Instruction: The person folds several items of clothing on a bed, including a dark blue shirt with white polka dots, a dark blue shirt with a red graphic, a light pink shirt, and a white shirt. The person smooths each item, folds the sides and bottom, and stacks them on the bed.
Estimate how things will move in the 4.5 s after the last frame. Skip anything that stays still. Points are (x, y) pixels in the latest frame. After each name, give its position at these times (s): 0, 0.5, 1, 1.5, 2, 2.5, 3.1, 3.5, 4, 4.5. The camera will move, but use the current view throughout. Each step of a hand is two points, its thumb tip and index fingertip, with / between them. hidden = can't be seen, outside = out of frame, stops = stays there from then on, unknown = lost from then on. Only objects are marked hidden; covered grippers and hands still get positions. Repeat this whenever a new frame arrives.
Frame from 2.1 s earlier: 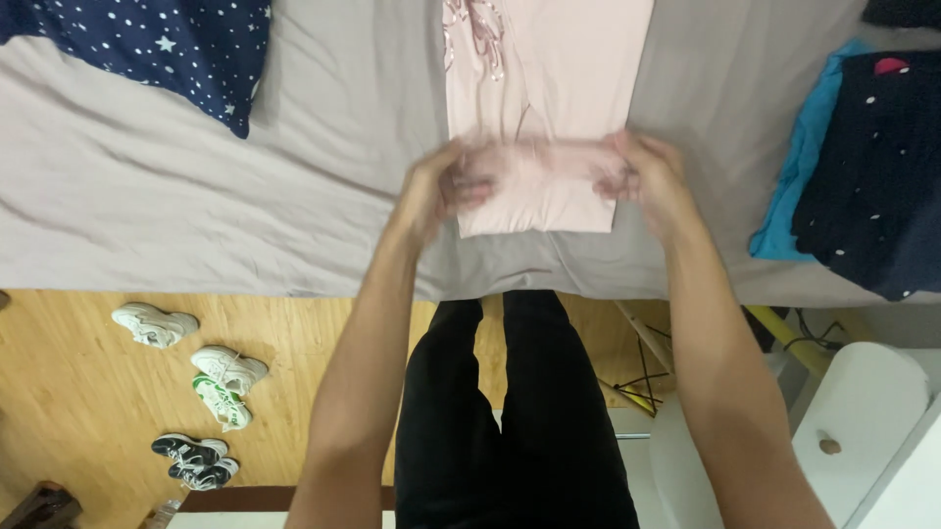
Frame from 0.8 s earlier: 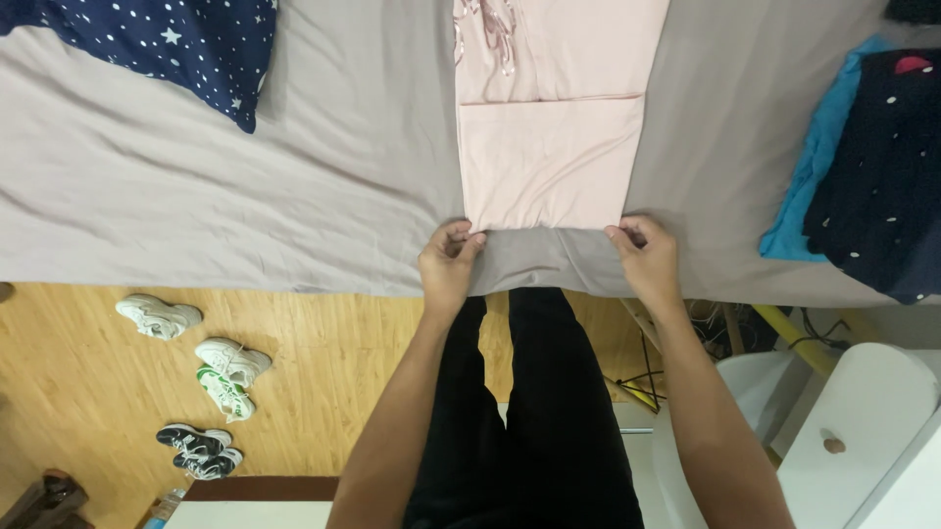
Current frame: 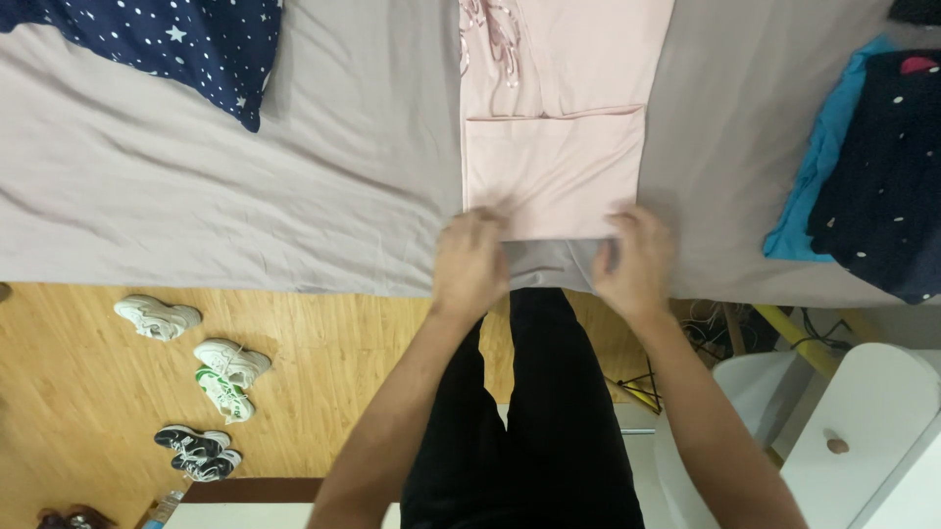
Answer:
light pink shirt: (557, 115) (552, 121) (546, 197) (541, 156) (559, 170) (488, 298) outside outside outside outside
left hand: (492, 252)/(493, 218) (464, 235)/(498, 186) (485, 298)/(514, 280) (468, 116)/(449, 87) (471, 281)/(453, 260) (473, 360)/(491, 345) outside/(527, 484) (722, 501)/(801, 485) outside outside/(910, 232)
right hand: (608, 246)/(615, 211) (611, 238)/(595, 189) (631, 298)/(597, 277) (615, 140)/(608, 96) (541, 241)/(516, 197) (516, 298)/(499, 262) outside outside outside outside

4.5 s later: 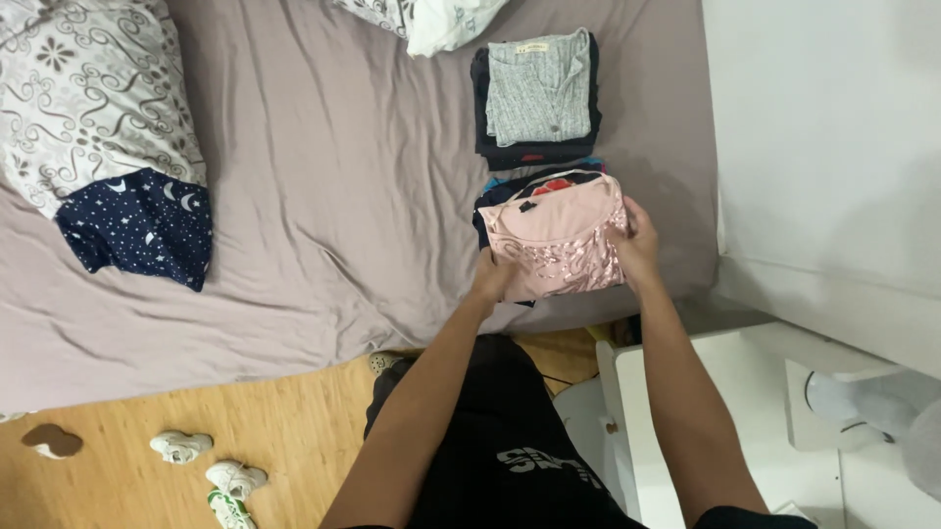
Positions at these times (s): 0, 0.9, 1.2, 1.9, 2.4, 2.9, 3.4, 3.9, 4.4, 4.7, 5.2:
light pink shirt: (556, 238) (507, 246) stops
left hand: (507, 254)/(509, 252) (287, 369)/(284, 355) (184, 459)/(181, 444) outside outside outside outside outside outside outside outside
right hand: (605, 228)/(622, 197) (325, 326)/(313, 317) (183, 447)/(174, 443) outside outside outside outside outside outside unknown

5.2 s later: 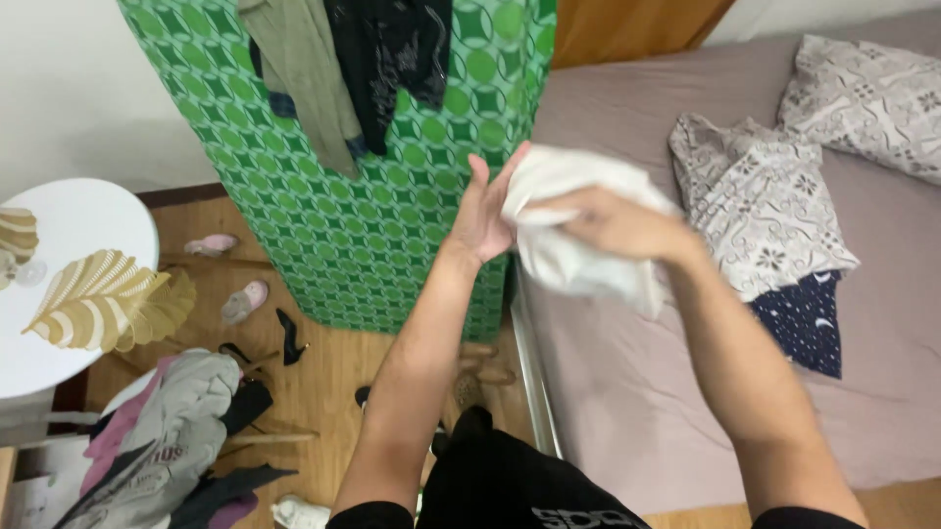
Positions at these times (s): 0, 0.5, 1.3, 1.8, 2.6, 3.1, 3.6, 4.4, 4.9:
white sleeveless collared shirt: (585, 235) (551, 304) (553, 420) (706, 526) outside outside outside outside outside
left hand: (470, 159)/(533, 144) (545, 307)/(533, 243) (456, 431)/(424, 396) outside outside outside outside outside outside
right hand: (565, 226)/(522, 211) (578, 387)/(561, 373) (643, 400)/(641, 399) outside outside outside outside outside outside

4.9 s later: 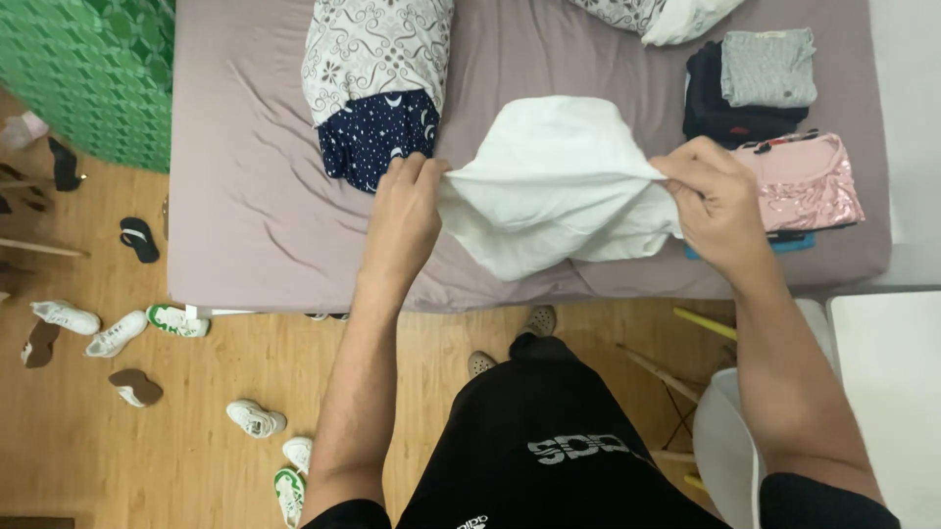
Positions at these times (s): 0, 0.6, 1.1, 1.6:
white sleeveless collared shirt: (556, 191) (568, 275) (573, 192) (560, 175)
left hand: (424, 194)/(444, 161) (457, 277)/(442, 233) (483, 114)/(483, 101) (495, 113)/(499, 106)
right hand: (658, 182)/(649, 169) (706, 281)/(701, 266) (696, 116)/(685, 102) (619, 104)/(609, 97)

